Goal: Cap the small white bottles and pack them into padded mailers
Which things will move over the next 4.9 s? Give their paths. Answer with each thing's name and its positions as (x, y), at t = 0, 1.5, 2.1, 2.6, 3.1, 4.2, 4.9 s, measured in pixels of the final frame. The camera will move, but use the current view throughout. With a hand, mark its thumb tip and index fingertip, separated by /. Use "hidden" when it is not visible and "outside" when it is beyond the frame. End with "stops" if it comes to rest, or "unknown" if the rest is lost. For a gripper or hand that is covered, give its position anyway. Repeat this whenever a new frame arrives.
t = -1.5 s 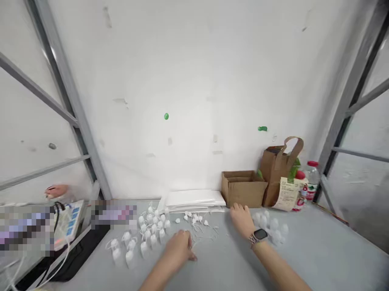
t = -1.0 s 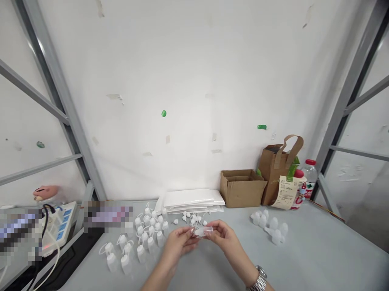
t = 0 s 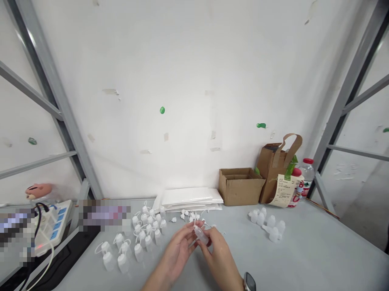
right hand: (200, 238)/(201, 239) (204, 240)/(199, 245) (200, 243)/(197, 244) (203, 240)/(198, 242) (205, 243)/(196, 244) (202, 241)/(199, 239) (192, 245)/(198, 249)

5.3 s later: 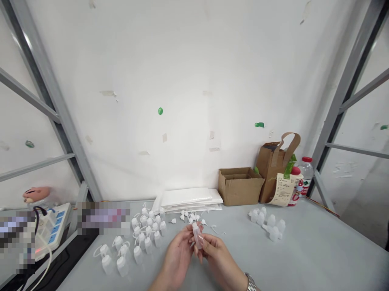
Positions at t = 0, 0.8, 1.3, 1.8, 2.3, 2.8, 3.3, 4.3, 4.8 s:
small translucent white bottle: (198, 237) (212, 221) (219, 214) (212, 219) (200, 231) stops
thin white plastic tether: (193, 223) (208, 208) (208, 205) (209, 203) hidden hidden hidden (191, 236) (192, 237)
left hand: (192, 232)/(198, 224) (191, 229)/(192, 221) (203, 228)/(211, 222) (193, 220)/(198, 214) (193, 222)/(193, 214) (198, 224)/(197, 221) (199, 224)/(199, 221) (195, 220)/(195, 221) (200, 224)/(199, 219)
right hand: (201, 235)/(195, 250) (213, 222)/(208, 231) (218, 214)/(214, 218) (211, 221)/(210, 221) (199, 238)/(202, 240) (205, 238)/(203, 240) (207, 240)/(201, 240) (200, 232)/(201, 237) (207, 224)/(204, 246)

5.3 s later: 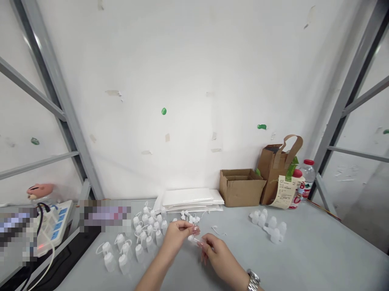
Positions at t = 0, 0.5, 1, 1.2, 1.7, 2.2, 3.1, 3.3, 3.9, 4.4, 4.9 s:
small translucent white bottle: (197, 242) (197, 239) (200, 233) (200, 234) (202, 235) (201, 233) (172, 213) (168, 217) stops
thin white plastic tether: (189, 233) (186, 230) (189, 225) (189, 226) hidden hidden hidden hidden hidden hidden hidden
small white bottle cap: (191, 238) (191, 234) (194, 228) (194, 228) (195, 229) (195, 226) (172, 209) (168, 214) stops
left hand: (200, 227)/(197, 229) (191, 215)/(190, 208) (188, 216)/(194, 214) (188, 216)/(194, 215) (193, 217)/(198, 216) (191, 214)/(200, 217) (217, 265)/(227, 258) (215, 259)/(223, 250) (207, 256)/(217, 242) (186, 231)/(189, 224) (180, 230)/(186, 229)
right hand: (200, 241)/(202, 251) (200, 241)/(203, 248) (201, 233)/(205, 244) (201, 233)/(206, 245) (202, 237)/(208, 247) (202, 233)/(207, 245) (172, 218)/(174, 217) (169, 224)/(168, 223) (180, 220)/(177, 220) (260, 227)/(258, 218) (274, 233)/(276, 233)

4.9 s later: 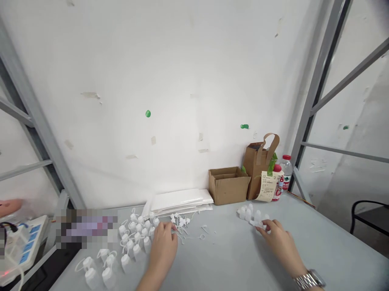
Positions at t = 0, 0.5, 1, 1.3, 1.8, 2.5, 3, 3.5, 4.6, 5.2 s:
small translucent white bottle: (266, 230) (214, 227) (216, 219) (214, 214) (195, 230) (196, 232) (194, 234) (193, 235) (194, 234) (190, 238)
thin white plastic tether: hidden hidden hidden (199, 218) (184, 224) stops
left hand: (170, 234)/(176, 232) (187, 240)/(193, 234) (203, 228)/(212, 225) (196, 219)/(200, 218) (189, 224)/(190, 222) (191, 226)/(193, 223) (190, 225)/(193, 225) (189, 226)/(196, 225) (188, 230)/(197, 224) (189, 231)/(193, 220)
right hand: (259, 225)/(260, 225) (212, 223)/(213, 226) (213, 208)/(214, 213) (211, 209)/(210, 213) (194, 232)/(193, 234) (194, 236)/(192, 237) (193, 241)/(191, 237) (188, 237)/(189, 240) (189, 240)/(196, 244) (190, 245)/(194, 252)

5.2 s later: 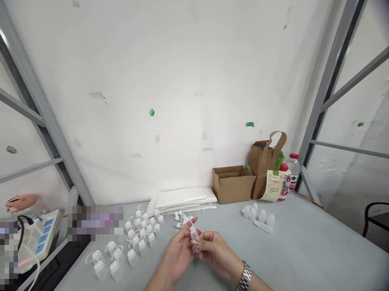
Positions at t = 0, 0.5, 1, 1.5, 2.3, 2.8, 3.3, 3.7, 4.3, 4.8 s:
small translucent white bottle: (194, 235) (200, 231) (199, 231) (198, 231) (203, 220) (201, 223) (204, 223) (200, 228) (198, 232) (200, 232)
thin white plastic tether: (190, 221) (190, 219) (191, 218) (194, 217) (200, 208) (195, 213) (196, 215) hidden hidden hidden
small white bottle cap: hidden hidden hidden hidden hidden (183, 224) (186, 221) (192, 222) (192, 227) (192, 227)
left hand: (192, 229)/(196, 218) (200, 229)/(197, 221) (196, 226)/(200, 220) (193, 227)/(200, 222) (173, 226)/(180, 217) (182, 227)/(186, 224) (187, 223)/(187, 219) (192, 222)/(192, 219) (193, 224)/(192, 223) (195, 226)/(191, 222)
right hand: (194, 243)/(198, 250) (194, 234)/(197, 232) (196, 236)/(197, 233) (193, 237)/(198, 237) (200, 225)/(202, 226) (198, 229)/(199, 228) (205, 228)/(204, 224) (202, 233)/(199, 229) (203, 235)/(194, 230) (203, 220)/(204, 240)

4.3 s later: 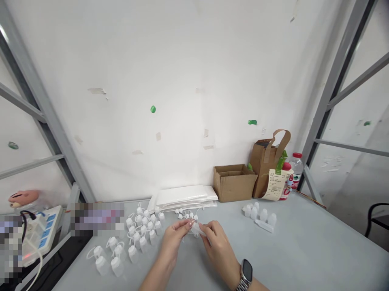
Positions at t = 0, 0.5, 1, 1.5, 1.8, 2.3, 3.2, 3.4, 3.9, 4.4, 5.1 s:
left hand: (194, 222)/(193, 221) (196, 224)/(192, 220) (197, 226)/(195, 218) (194, 223)/(193, 220) (195, 223)/(194, 220) (194, 222)/(194, 222) (196, 225)/(196, 223) (197, 225)/(197, 222) (197, 224)/(195, 219) (197, 223)/(192, 217) (200, 226)/(199, 230)
right hand: (204, 233)/(195, 227) (204, 218)/(205, 238) (204, 219)/(208, 239) (203, 227)/(202, 227) (202, 224)/(204, 234) (203, 231)/(201, 229) (200, 227)/(203, 230) (201, 223)/(204, 237) (202, 220)/(204, 237) (204, 221)/(203, 241) (204, 225)/(203, 230)

